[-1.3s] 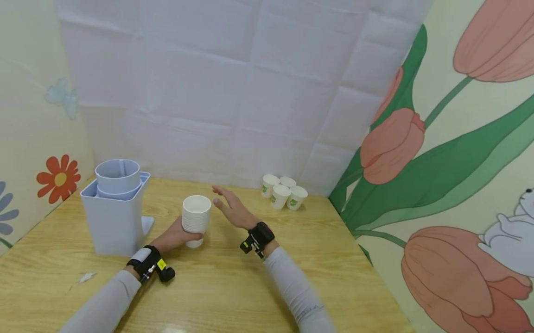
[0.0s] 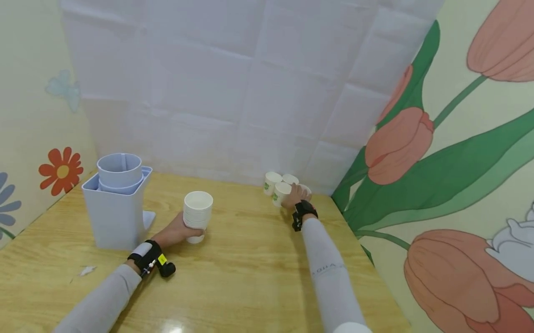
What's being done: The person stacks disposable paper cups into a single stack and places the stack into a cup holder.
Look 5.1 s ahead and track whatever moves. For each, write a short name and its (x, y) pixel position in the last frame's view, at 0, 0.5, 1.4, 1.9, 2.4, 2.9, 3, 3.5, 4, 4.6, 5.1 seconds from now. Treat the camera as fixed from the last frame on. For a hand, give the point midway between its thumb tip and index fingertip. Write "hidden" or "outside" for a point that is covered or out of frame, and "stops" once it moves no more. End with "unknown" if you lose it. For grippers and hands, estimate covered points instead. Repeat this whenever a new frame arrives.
white paper cup with green logo: (305, 194) hidden hidden (286, 218) (265, 217) (242, 203) (240, 197) (222, 185) (204, 194) (200, 194) (195, 200)
right hand: (299, 194) (303, 192) (300, 199) (295, 206) (271, 206) (254, 189) (252, 182) (239, 175) (216, 187) (206, 194) (199, 209)

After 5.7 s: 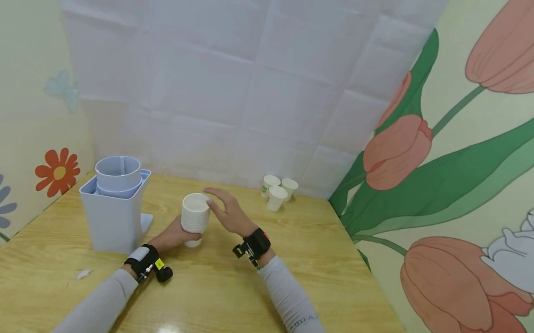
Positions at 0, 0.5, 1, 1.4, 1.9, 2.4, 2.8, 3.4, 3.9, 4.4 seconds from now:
white paper cup with green logo: (276, 198) (276, 198) (276, 198) (274, 201) (274, 200) (275, 198) (276, 200) (269, 203) (257, 196) (242, 184)
right hand: (216, 196) (249, 182) (284, 176) (285, 184) (284, 185) (281, 196) (283, 199) (286, 190) (273, 186) (265, 173)

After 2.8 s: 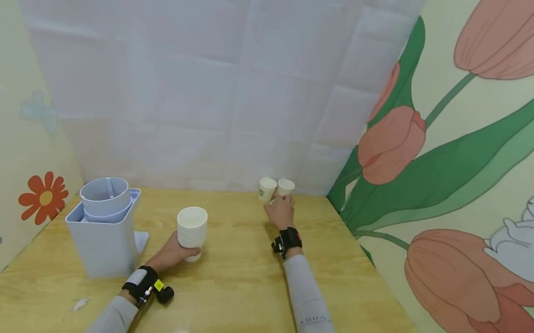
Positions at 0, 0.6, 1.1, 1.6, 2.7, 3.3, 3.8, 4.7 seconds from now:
white paper cup with green logo: (273, 206) (266, 210) (252, 205) (236, 198) (190, 218) (190, 219) (184, 221) (190, 219)
right hand: (281, 201) (283, 192) (269, 190) (259, 179) (211, 206) (201, 204) (190, 218) (200, 207)

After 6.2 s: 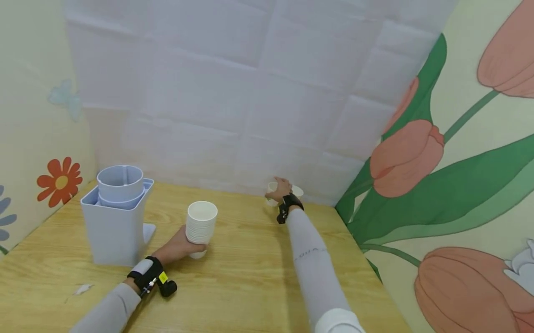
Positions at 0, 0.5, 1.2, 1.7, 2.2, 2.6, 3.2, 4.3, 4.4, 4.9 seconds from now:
white paper cup with green logo: (272, 193) (270, 193) (263, 198) (259, 207) (253, 215) (250, 220) (242, 213) (215, 208) (212, 209) (209, 213)
right hand: (278, 184) (280, 193) (275, 189) (269, 193) (263, 201) (257, 209) (252, 194) (227, 185) (222, 187) (212, 196)

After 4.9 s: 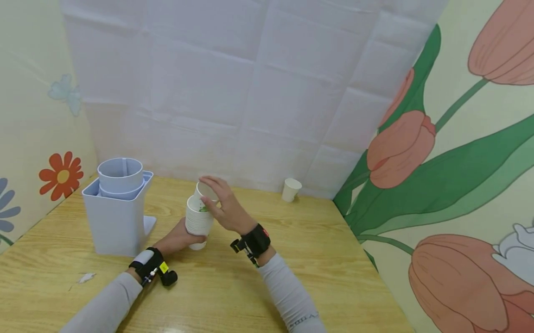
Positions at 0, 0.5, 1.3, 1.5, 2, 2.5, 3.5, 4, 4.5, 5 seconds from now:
white paper cup with green logo: (290, 190) (290, 190) (290, 190) (290, 190) (290, 190) (290, 190) (280, 189) (275, 196) (267, 201) (265, 212)
right hand: (210, 188) (207, 191) (204, 196) (207, 192) (250, 179) (290, 171) (290, 187) (284, 194) (272, 203) (271, 206)

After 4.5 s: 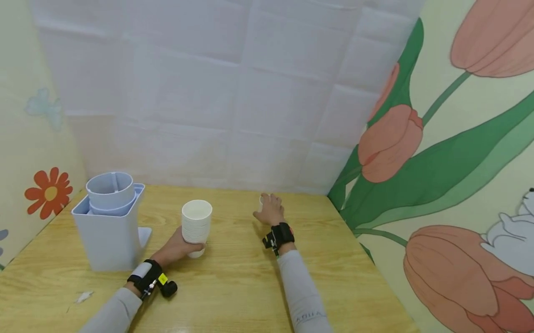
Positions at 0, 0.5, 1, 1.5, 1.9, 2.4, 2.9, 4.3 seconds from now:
white paper cup with green logo: (263, 205) (261, 217) (256, 223) (243, 207) (233, 192) (206, 206) (196, 208) hidden
left hand: (214, 235) (214, 235) (214, 235) (214, 236) (214, 236) (215, 234) (214, 234) (198, 210)
right hand: (269, 204) (267, 208) (262, 210) (254, 192) (246, 183) (220, 190) (204, 197) (217, 197)

